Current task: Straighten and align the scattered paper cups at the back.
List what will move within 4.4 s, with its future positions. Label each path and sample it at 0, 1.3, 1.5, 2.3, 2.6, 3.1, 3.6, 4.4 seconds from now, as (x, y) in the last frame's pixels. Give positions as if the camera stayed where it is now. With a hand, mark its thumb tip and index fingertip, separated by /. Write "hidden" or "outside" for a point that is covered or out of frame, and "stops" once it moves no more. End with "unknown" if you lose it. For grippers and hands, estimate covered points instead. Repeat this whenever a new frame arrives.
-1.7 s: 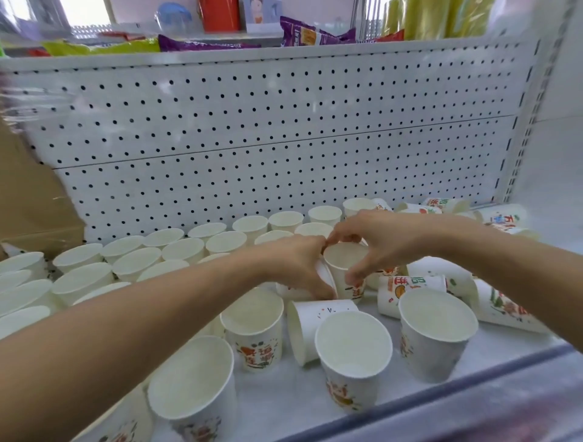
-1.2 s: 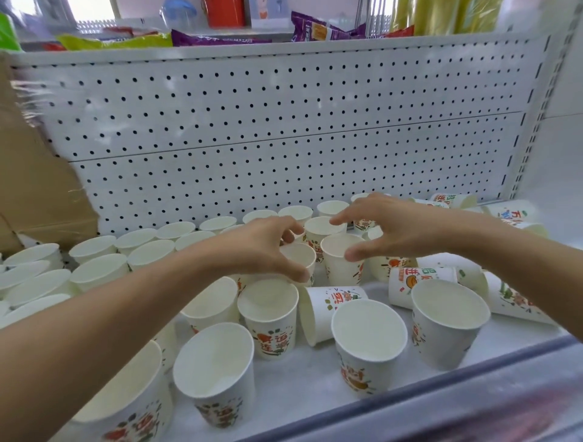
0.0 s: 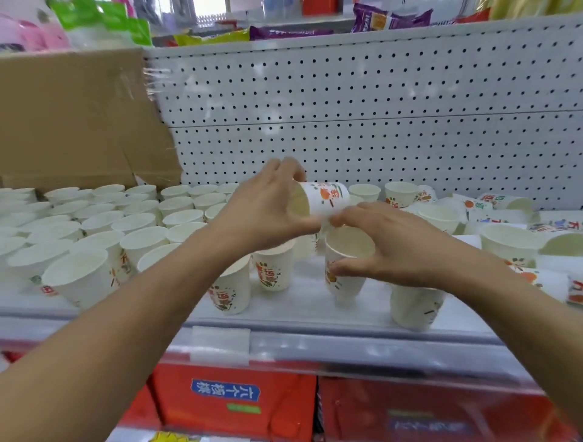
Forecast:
printed white paper cup: (319, 199) (274, 261) (285, 267) (275, 281) stops
printed white paper cup: (346, 262) (313, 254) stops
printed white paper cup: (417, 305) (356, 265) (360, 258) stops
printed white paper cup: (416, 263) (416, 263) (416, 263) (416, 267) (419, 280) (432, 287) stops
printed white paper cup: (537, 283) (537, 283) (537, 283) hidden hidden (503, 291) (576, 281) (512, 284)
left hand: (321, 220)/(307, 177) (305, 282)/(278, 220) (314, 287)/(292, 232) (388, 304)/(372, 251) (398, 303)/(374, 249) (484, 256)/(488, 215) (487, 283)/(481, 238) outside/(562, 212)
right hand: (327, 268)/(325, 222) (348, 272)/(345, 233) (396, 280)/(405, 220) (407, 277)/(395, 231) (434, 281)/(433, 206) (519, 325)/(534, 253) (579, 283)/outside outside

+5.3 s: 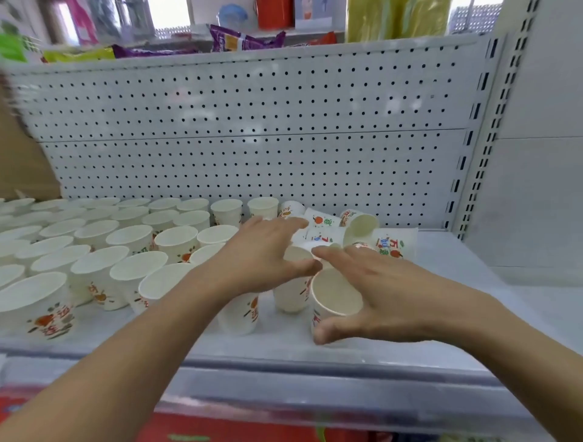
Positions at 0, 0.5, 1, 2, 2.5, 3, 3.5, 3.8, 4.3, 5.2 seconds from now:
printed white paper cup: (357, 267) (358, 268) (384, 278) (377, 271) stops
printed white paper cup: hidden (325, 252) (330, 258) (310, 250) stops
printed white paper cup: hidden hidden hidden (336, 242) (336, 242) (336, 242) (336, 242) (332, 237) (322, 228) (322, 228)
printed white paper cup: (321, 221) (321, 221) (321, 221) (321, 221) (317, 216) (314, 214) (326, 209) stops
printed white paper cup: (291, 211) (291, 211) (291, 211) (291, 211) (288, 216) (282, 217) (292, 207) (255, 202) stops
left hand: (323, 261)/(313, 215) (318, 247)/(324, 234) (330, 283)/(347, 246) (292, 186)/(293, 185) (301, 216)/(294, 208) (288, 209)/(297, 214) (289, 212)/(289, 208) (265, 211)/(279, 218) (248, 217)/(253, 221) (231, 222)/(232, 220)
right hand: (311, 333)/(307, 244) (354, 260)/(345, 238) (387, 263)/(396, 281) (311, 209)/(310, 198) (315, 232)/(309, 207) (321, 221)/(325, 217) (336, 232)/(331, 215) (337, 261)/(322, 226) (303, 209)/(298, 206) (304, 211)/(298, 212)

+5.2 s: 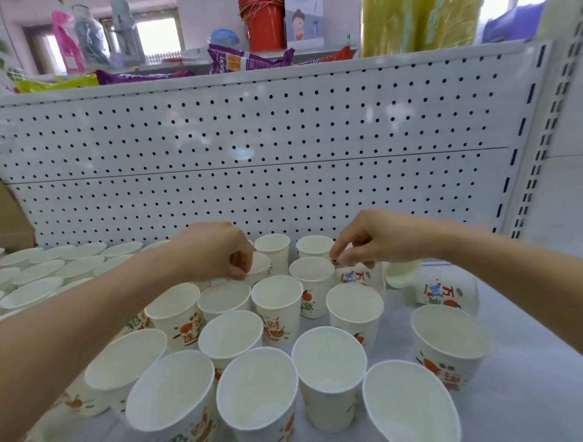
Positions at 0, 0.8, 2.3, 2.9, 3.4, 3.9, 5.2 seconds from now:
printed white paper cup: (446, 292) (443, 286) (467, 302) stops
printed white paper cup: (401, 272) (401, 272) (418, 258) (422, 253) (421, 250) (420, 250) (418, 263)
printed white paper cup: (362, 278) (379, 285) (350, 278) stops
printed white paper cup: (315, 248) hidden (367, 252) (374, 254) (384, 254) stops
printed white paper cup: (272, 251) hidden hidden hidden hidden hidden (346, 245)
left hand: (244, 274)/(245, 272) (386, 308)/(392, 263) (361, 250)/(363, 247) (386, 249)/(370, 225) (395, 255)/(381, 226) (398, 248)/(379, 224) (351, 251)/(339, 229)
right hand: (337, 259)/(329, 260) (453, 306)/(442, 269) (416, 224)/(426, 240) (411, 244)/(410, 215) (405, 238)/(417, 215) (408, 238)/(415, 215) (377, 243)/(373, 240)

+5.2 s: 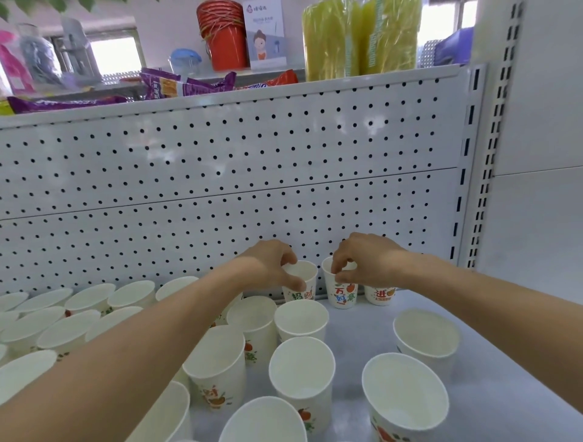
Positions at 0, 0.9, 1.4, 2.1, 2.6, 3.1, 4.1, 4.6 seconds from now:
printed white paper cup: (300, 281) (297, 283) (295, 284) (294, 293) stops
printed white paper cup: hidden (228, 291) (258, 281) (253, 291) (253, 291) (256, 283) (256, 287) (257, 293)
printed white paper cup: hidden (185, 320) (185, 320) (182, 319) (199, 312) (211, 298) stops
printed white paper cup: hidden hidden hidden (177, 286) (177, 286) (177, 286) (175, 304) (175, 302)
left hand: (307, 286)/(296, 259) (238, 291)/(222, 270) (279, 279)/(240, 272) (202, 299)/(187, 314) (214, 311)/(220, 312) (216, 295)/(225, 281) (175, 306)/(189, 277) (182, 293)/(188, 288)
right hand: (334, 275)/(331, 270) (284, 290)/(279, 272) (296, 285)/(300, 284) (227, 280)/(224, 286) (223, 277)/(220, 282) (252, 283)/(252, 274) (242, 283)/(244, 280) (219, 284)/(220, 284)

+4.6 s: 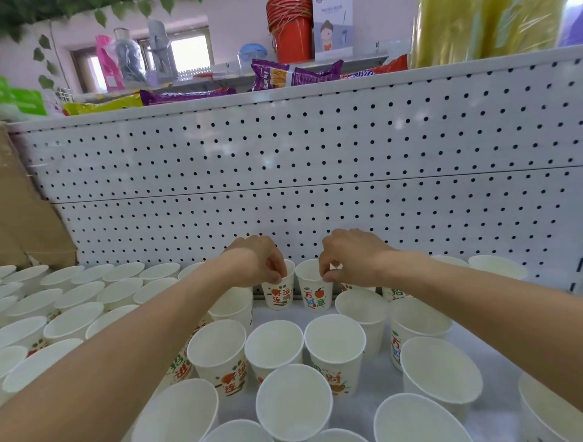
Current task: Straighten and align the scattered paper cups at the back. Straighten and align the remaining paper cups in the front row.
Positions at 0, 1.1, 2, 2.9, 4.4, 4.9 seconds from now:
printed white paper cup: (441, 375) (441, 375) (441, 375) (441, 375) (368, 321) (363, 330)
printed white paper cup: (419, 322) (421, 315) (530, 312) (517, 330) (517, 330) hidden
printed white paper cup: (363, 317) (368, 327) (468, 324) (461, 328) stops
printed white paper cup: (335, 352) (335, 352) (335, 352) (335, 352) (409, 314) (409, 329)
left hand: (280, 278)/(285, 274) (375, 321)/(376, 318) (461, 315)/(473, 312) (462, 335)/(459, 332) (366, 315)/(374, 308) (257, 370)/(270, 351)
right hand: (319, 272)/(319, 273) (445, 322)/(439, 320) (531, 306)/(535, 312) (517, 316)/(509, 320) (419, 310)/(415, 307) (349, 317)/(340, 302)

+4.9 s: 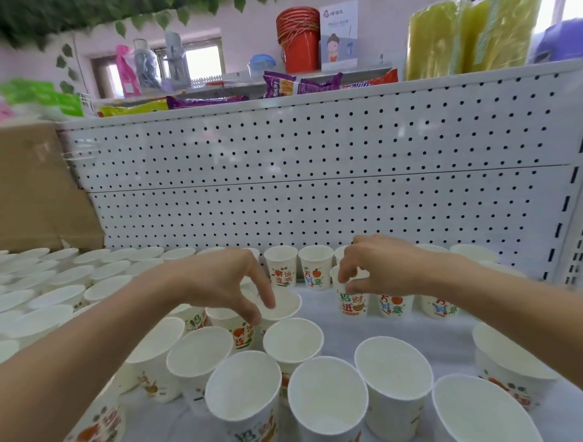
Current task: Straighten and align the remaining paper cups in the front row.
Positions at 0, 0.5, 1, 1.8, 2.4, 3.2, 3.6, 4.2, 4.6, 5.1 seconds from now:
printed white paper cup: (512, 366) (512, 366) (512, 366) (512, 366) (512, 366) (512, 366) (512, 366) (470, 339) (468, 335) (471, 331)
printed white paper cup: (530, 323) (530, 323) (530, 323) (530, 323) (530, 323) (530, 323) (530, 323) (554, 334) (543, 331) (530, 329)
printed white paper cup: (278, 308) (308, 291) (306, 288) (303, 290) (303, 290) hidden hidden hidden hidden hidden
printed white paper cup: (232, 326) (232, 326) (232, 326) (269, 301) (271, 290) hidden hidden hidden hidden hidden
left hand: (264, 320)/(275, 307) (301, 290)/(308, 288) (290, 274)/(294, 271) (258, 289)/(263, 290) (264, 285)/(268, 284) (439, 327)/(434, 299) outside/(495, 320) (516, 335)/(462, 278) (506, 334)/(467, 286) (517, 321)/(459, 284)
right hand: (341, 285)/(334, 275) (347, 282)/(347, 282) (326, 271)/(325, 263) (307, 281)/(311, 284) (306, 280)/(310, 284) (456, 300)/(427, 275) (559, 334)/(524, 291) (569, 343)/(548, 311) (532, 323)/(533, 274) (533, 324)/(534, 285)

